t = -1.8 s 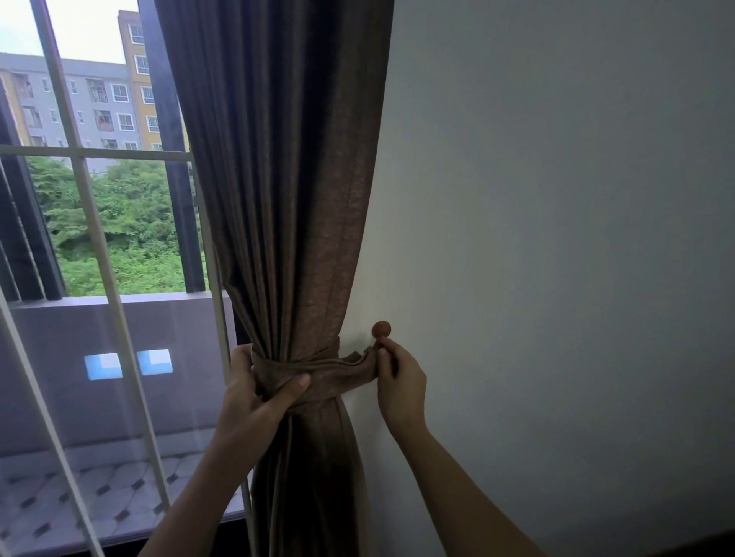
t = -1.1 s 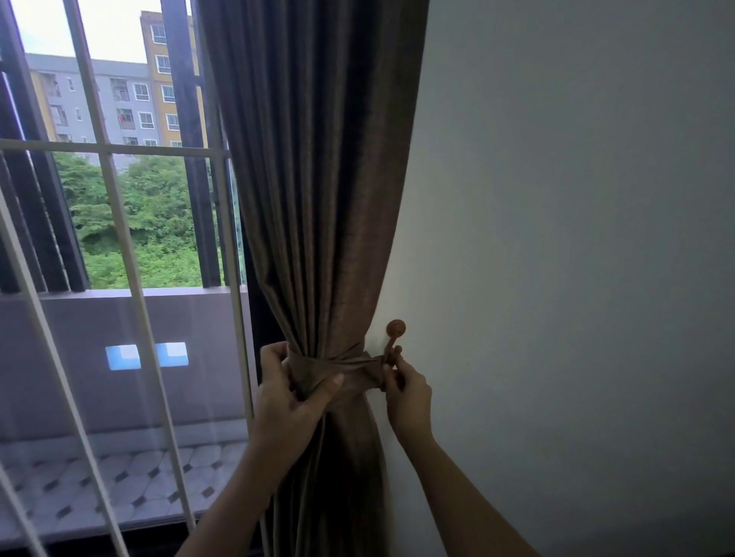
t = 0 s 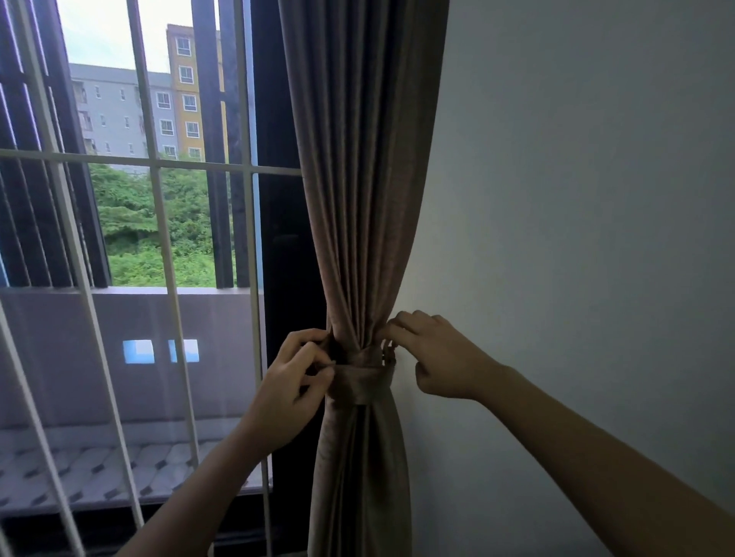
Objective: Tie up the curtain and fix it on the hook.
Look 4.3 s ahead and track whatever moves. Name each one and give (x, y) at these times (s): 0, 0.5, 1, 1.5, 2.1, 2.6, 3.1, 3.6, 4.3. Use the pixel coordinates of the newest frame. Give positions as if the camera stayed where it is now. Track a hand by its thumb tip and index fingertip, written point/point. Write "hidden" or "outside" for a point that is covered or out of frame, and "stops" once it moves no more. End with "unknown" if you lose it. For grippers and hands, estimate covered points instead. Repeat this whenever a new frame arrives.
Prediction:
brown fabric tieback: (361, 377) (392, 393) (393, 393) (406, 366) (394, 359) (380, 360) (367, 359) stops
left hand: (329, 374)/(329, 377) (370, 378)/(361, 372) (374, 351)/(378, 350) (372, 325)/(378, 318) (374, 370)/(369, 367) (366, 399)/(351, 364) (337, 412)/(345, 418) (344, 389)/(341, 373) (322, 410)/(318, 391)
right hand: (426, 365)/(386, 340) (413, 365)/(422, 363) (408, 354)/(403, 348) (424, 298)/(421, 296) (330, 451)/(400, 384) (420, 444)/(414, 412) (428, 407)/(414, 400) (426, 400)/(424, 394) (387, 401)/(390, 402)

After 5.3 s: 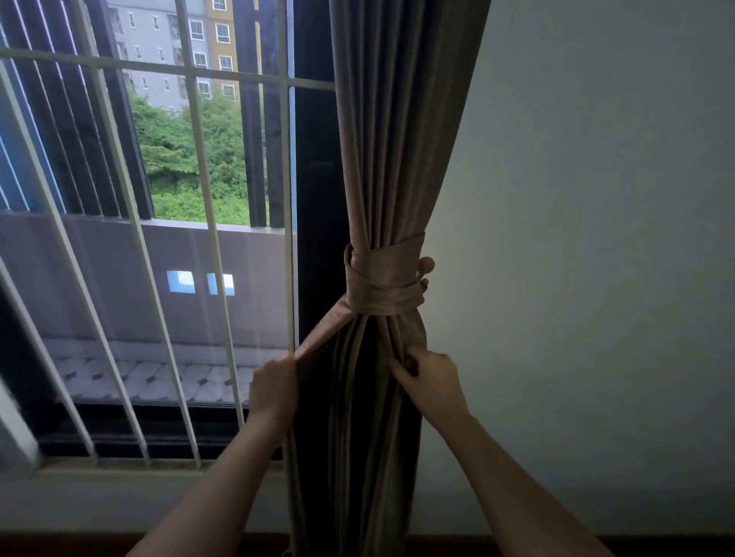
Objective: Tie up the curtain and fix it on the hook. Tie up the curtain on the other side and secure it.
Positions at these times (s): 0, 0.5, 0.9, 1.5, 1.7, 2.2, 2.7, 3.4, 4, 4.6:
brown pleated curtain: (394, 184) (401, 185) (402, 174) (403, 159) (403, 159) (403, 159) (403, 159) (403, 159) hidden hidden
brown fabric tieback: (385, 278) (385, 278) (385, 278) (385, 278) (397, 281) (395, 279) (394, 278) (379, 260) hidden hidden
left hand: (286, 360)/(290, 364) (330, 408)/(333, 410) (360, 407)/(348, 397) (365, 314)/(364, 308) (370, 281)/(374, 274) (365, 246)/(367, 248) (372, 242)/(373, 244) (130, 167)/(132, 154) outside unknown
right hand: (391, 359)/(409, 373) (392, 361)/(404, 370) (385, 387)/(398, 386) (424, 319)/(421, 308) (413, 296)/(412, 286) (418, 247)/(412, 242) (415, 238)/(413, 239) (168, 201)/(177, 179) outside outside

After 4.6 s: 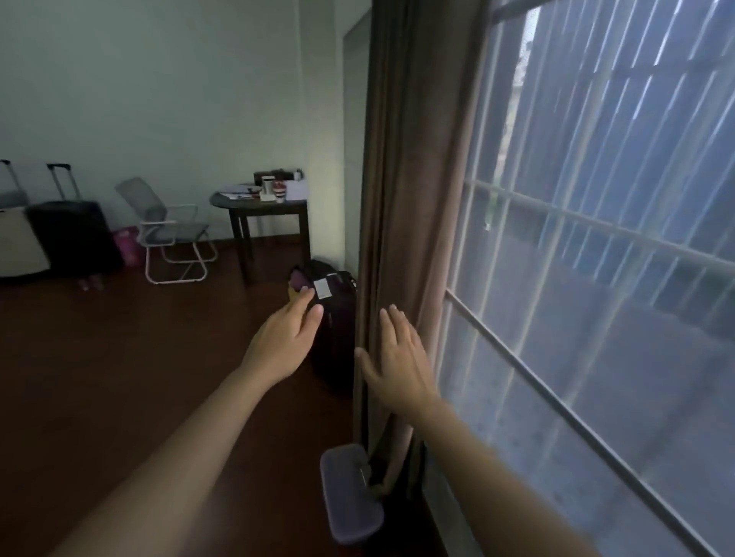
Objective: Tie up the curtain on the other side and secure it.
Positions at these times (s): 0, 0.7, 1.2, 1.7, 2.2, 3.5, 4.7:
brown pleated curtain: (413, 207) (413, 207) (417, 195) (436, 215) (447, 224) (437, 224) (448, 224)
left hand: (320, 304)/(314, 283) (335, 201)/(331, 187) (388, 155)/(399, 136) (382, 173)/(399, 162) (381, 203)/(400, 195) (365, 222)/(372, 224) (371, 225)/(389, 226)
right hand: (356, 342)/(384, 299) (329, 236)/(354, 221) (363, 215)/(373, 199) (361, 276)/(375, 257) (358, 279)/(375, 266) (363, 264)/(380, 246) (366, 266)/(382, 250)

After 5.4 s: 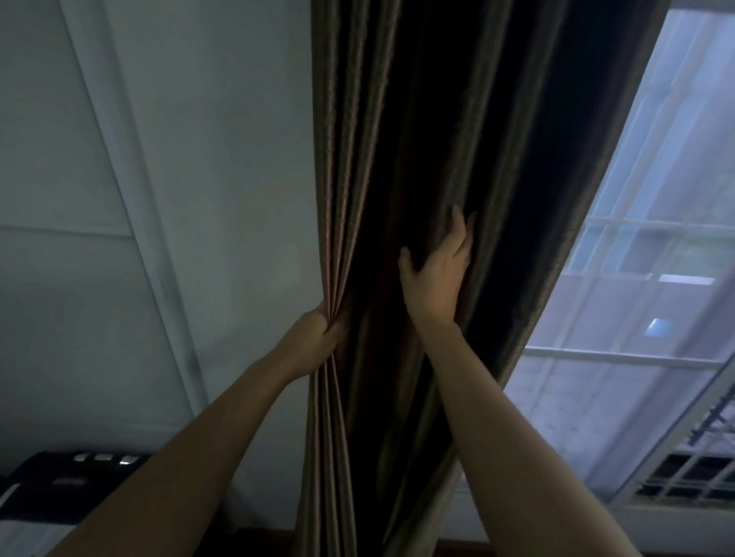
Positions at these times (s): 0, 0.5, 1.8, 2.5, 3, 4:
brown pleated curtain: (425, 253) (450, 250) (426, 260) (426, 276) (383, 271) (379, 265)
left hand: (347, 313)/(345, 307) (369, 308)/(372, 305) (369, 311)/(385, 317) (383, 324)/(379, 330) (378, 321)/(385, 316) (363, 333)/(364, 321)
right hand: (409, 252)/(455, 211) (382, 382)/(383, 341) (388, 375)/(398, 323) (370, 397)/(384, 345) (418, 379)/(423, 324) (399, 340)/(404, 321)

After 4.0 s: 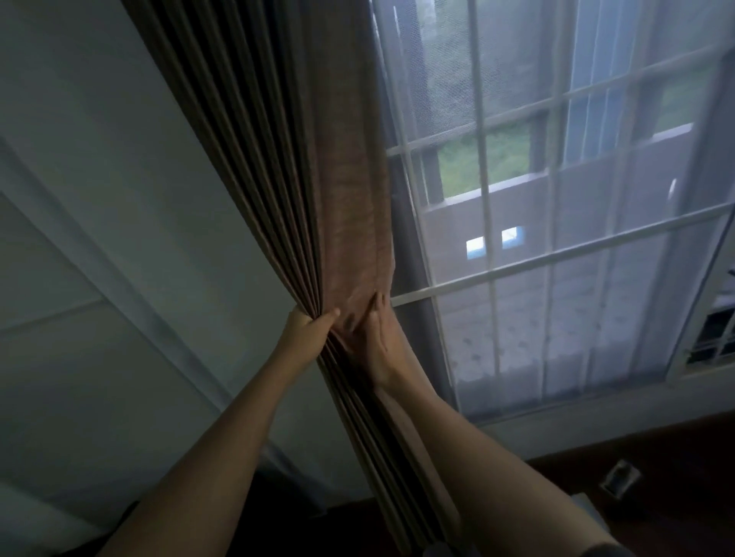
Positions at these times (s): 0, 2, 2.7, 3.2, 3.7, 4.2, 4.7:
brown pleated curtain: (327, 241) (270, 254) (224, 271) (316, 240) (345, 224) (340, 224) (351, 230)
brown fabric tieback: hidden (346, 359) (343, 380) (440, 318) (430, 314) (440, 318) (421, 362)
left hand: (335, 311)/(335, 299) (316, 309)/(296, 297) (270, 305)/(256, 297) (344, 284)/(330, 277) (372, 259)/(344, 257) (362, 256)/(338, 260) (382, 254)/(358, 260)
right hand: (370, 306)/(376, 284) (308, 342)/(302, 342) (332, 352)/(337, 352) (405, 304)/(411, 310) (396, 289)/(402, 294) (399, 293)/(402, 298) (396, 329)/(387, 311)

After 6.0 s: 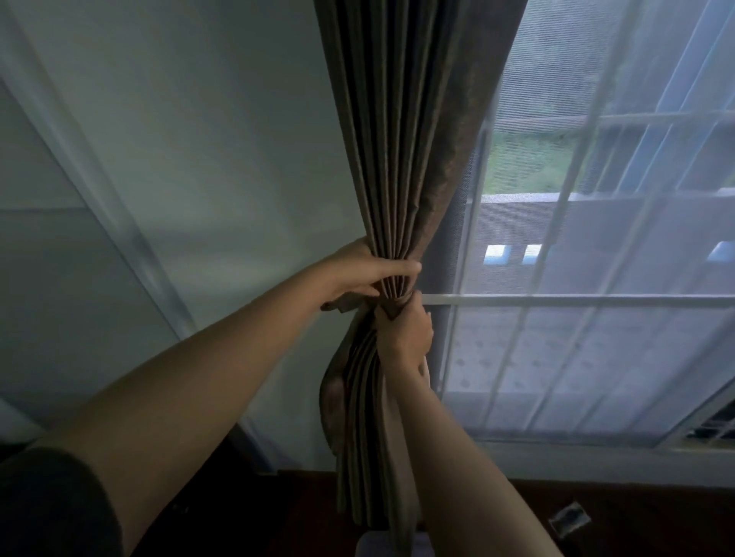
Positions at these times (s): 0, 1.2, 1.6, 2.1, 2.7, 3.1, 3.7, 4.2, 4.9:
brown pleated curtain: (399, 218) (398, 234) (399, 245) (395, 252) (402, 245) (396, 242) (393, 242) (400, 237) (406, 233)
brown fabric tieback: (365, 322) (383, 347) (389, 346) (387, 353) (395, 354) (386, 347) (378, 337) (383, 333) (386, 348)
left hand: (416, 270)/(404, 249) (372, 331)/(393, 334) (376, 320)/(385, 325) (370, 325)/(379, 329) (368, 327)/(380, 338) (395, 364)/(382, 378) (398, 344)/(390, 341) (406, 376)/(388, 371) (344, 373)/(336, 377)
right hand: (382, 306)/(399, 298) (392, 335)/(395, 307) (398, 340)/(393, 328) (396, 353)/(388, 347) (414, 336)/(395, 337) (381, 334)/(382, 329) (364, 318)/(393, 314) (375, 313)/(397, 316) (387, 309)/(399, 311)

